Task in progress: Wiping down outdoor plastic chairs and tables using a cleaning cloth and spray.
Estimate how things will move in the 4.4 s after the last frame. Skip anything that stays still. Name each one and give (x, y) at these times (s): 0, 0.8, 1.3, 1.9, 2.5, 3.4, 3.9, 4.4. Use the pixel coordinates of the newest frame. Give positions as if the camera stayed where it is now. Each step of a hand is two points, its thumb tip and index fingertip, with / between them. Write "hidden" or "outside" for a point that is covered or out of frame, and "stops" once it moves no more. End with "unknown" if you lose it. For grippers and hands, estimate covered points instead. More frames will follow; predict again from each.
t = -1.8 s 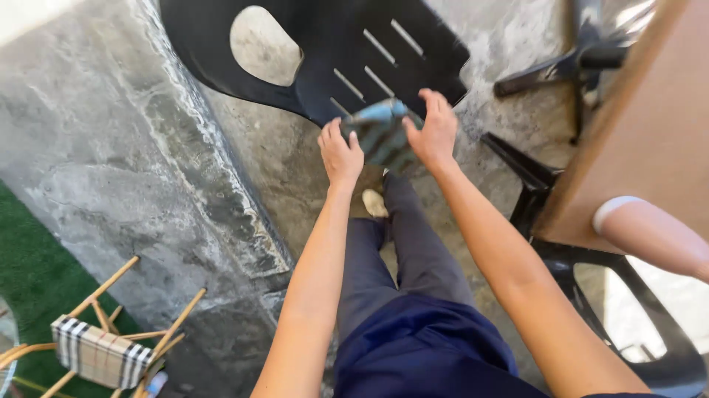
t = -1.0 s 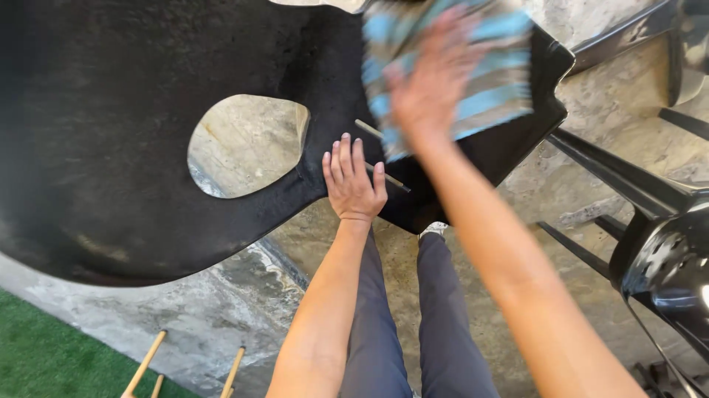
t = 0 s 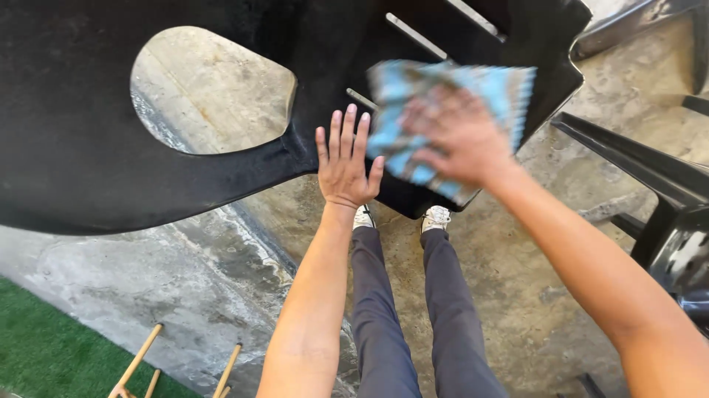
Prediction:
blue and grey striped cloth: (449, 127) (530, 49) (458, 132) outside outside (374, 36) (328, 44) outside
left hand: (382, 158)/(365, 116) (383, 140)/(376, 100) (381, 145)/(375, 101) unknown
right hand: (410, 150)/(407, 110) (472, 20)/outside (431, 152)/(425, 120) outside outside (420, 61)/(410, 52) (294, 63)/(300, 33) (210, 14)/(183, 18)

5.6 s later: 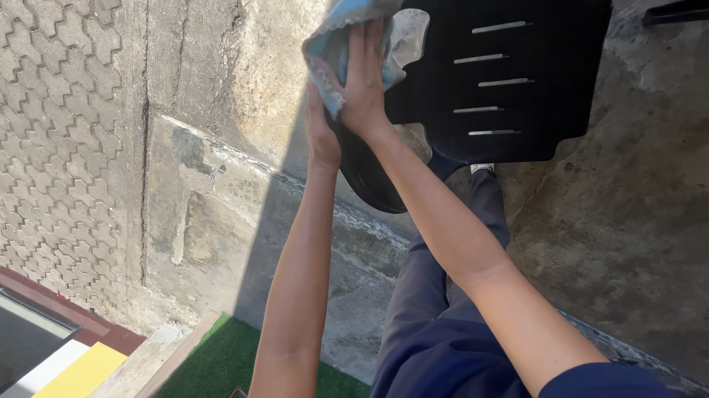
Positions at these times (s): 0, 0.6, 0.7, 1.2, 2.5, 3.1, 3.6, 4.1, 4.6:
blue and grey striped cloth: (349, 50) (391, 169) (415, 178) (423, 180) (386, 103) (393, 113) (448, 5) outside (403, 38)
left hand: (309, 89)/(337, 90) (358, 119)/(357, 108) (397, 160)/(388, 155) (403, 166)/(389, 170) (395, 167)/(391, 167) (395, 125)/(393, 88) (366, 52)/outside (395, 63)/(387, 57) (395, 59)/(390, 20)
right hand: (322, 66)/(353, 22) (364, 198)/(366, 168) (387, 198)/(383, 173) (421, 188)/(414, 178) (381, 118)/(388, 88) (364, 146)/(359, 112) (417, 2)/outside outside (400, 58)/(386, 64)

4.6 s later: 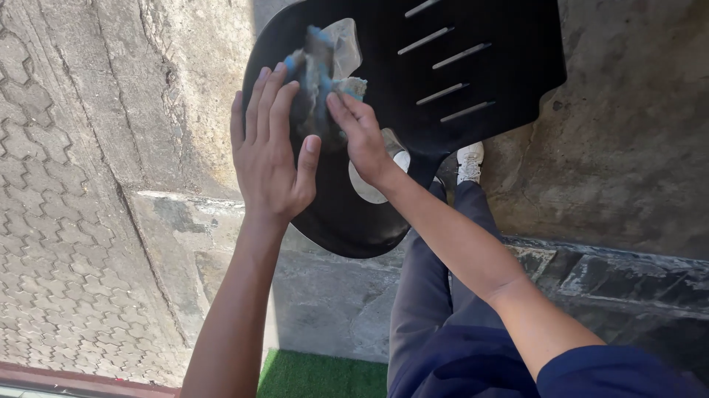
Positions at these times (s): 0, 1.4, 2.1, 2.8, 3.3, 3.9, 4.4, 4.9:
blue and grey striped cloth: (323, 86) (506, 38) (523, 60) (540, 83) (567, 57) (542, 22) (503, 144) (441, 202)
black plastic chair: (388, 99) (388, 99) (388, 99) (388, 99) (388, 99) (388, 99) (388, 99) (417, 77)
left hand: (317, 131)/(297, 87) (421, 173)/(409, 162) (417, 165)/(407, 158) (428, 199)/(420, 174) (434, 178)/(433, 178) (439, 186)/(435, 180) (461, 196)/(443, 185) (370, 183)/(360, 177)
right hand: (329, 109)/(316, 118) (475, 80)/(475, 63) unknown

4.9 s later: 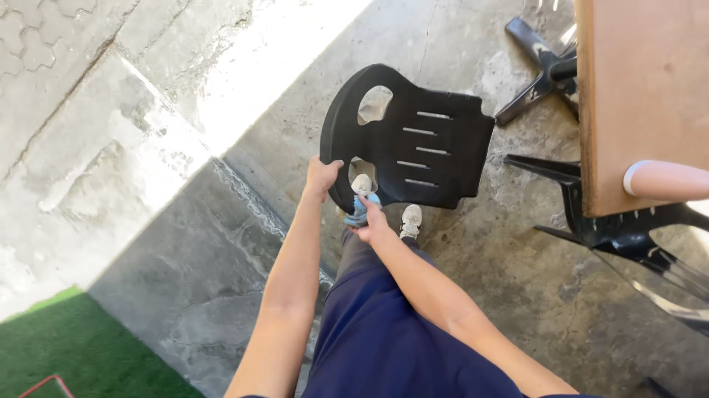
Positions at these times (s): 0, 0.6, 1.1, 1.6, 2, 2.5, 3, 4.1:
blue and grey striped cloth: (363, 210) (433, 164) (475, 141) (578, 100) (675, 151) (649, 133) (533, 73) outside
black plastic chair: (397, 142) (448, 87) (474, 79) (484, 59) stops
pink spray bottle: (668, 180) (668, 180) (668, 180) (668, 180) (686, 175) (672, 142) (555, 95) outside
left hand: (342, 164)/(338, 160) (410, 117)/(410, 116) (442, 112)/(431, 106) (588, 98)/(580, 85) (663, 151)/(690, 146) (660, 143)/(660, 119) (573, 84)/(536, 45) outside
right hand: (359, 193)/(361, 203) (424, 158)/(446, 167) (464, 141)/(479, 145) (553, 107)/(560, 108) (666, 175)/(689, 197) (661, 141)/(673, 139) (542, 92)/(542, 69) outside

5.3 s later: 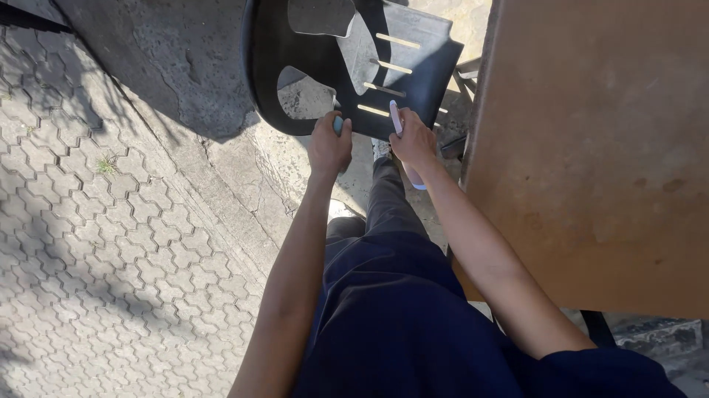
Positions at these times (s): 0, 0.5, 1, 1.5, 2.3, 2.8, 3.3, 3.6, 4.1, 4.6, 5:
blue and grey striped cloth: (338, 127) (253, 81) outside outside (297, 35) (293, 25) outside outside outside outside outside
pink spray bottle: (407, 149) (391, 127) (342, 113) (295, 51) (322, 22) (305, 3) outside outside outside outside outside
black plastic chair: (349, 64) (349, 64) (287, 15) outside outside stops
left hand: (346, 121)/(338, 116) (267, 75)/(243, 72) outside outside outside/(311, 28) outside/(303, 7) outside outside outside outside outside
right hand: (395, 135)/(398, 120) (383, 119)/(385, 106) (332, 107)/(341, 96) (293, 42)/(293, 32) (293, 15)/(298, 15) outside outside outside outside outside outside

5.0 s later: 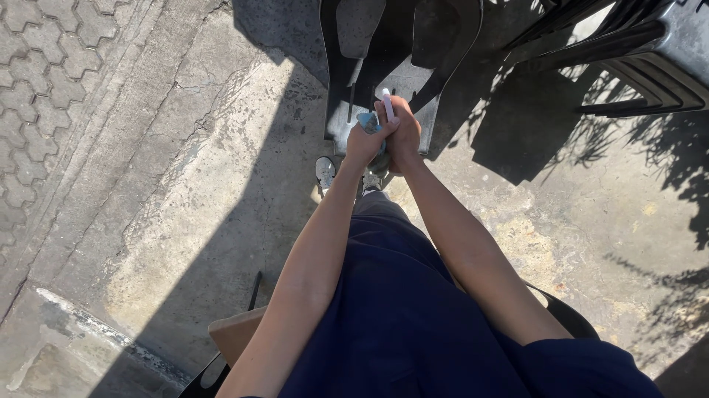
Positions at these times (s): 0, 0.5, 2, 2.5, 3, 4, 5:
blue and grey striped cloth: (369, 126) (376, 157) (365, 148) (385, 175) (369, 173) (389, 324) (354, 212)
pink spray bottle: (392, 130) (394, 153) (383, 134) (393, 155) (386, 161) (412, 368) (404, 327)
left hand: (402, 123)/(381, 125) (399, 146)/(378, 154) (379, 127)/(369, 138) (389, 148)/(378, 158) (394, 164)/(381, 165) (411, 337)/(394, 324) (356, 204)/(365, 196)
right hand: (370, 106)/(382, 111) (380, 142)/(381, 145) (366, 118)/(361, 121) (378, 146)/(376, 150) (381, 151)/(388, 135) (426, 344)/(436, 353) (358, 224)/(365, 224)

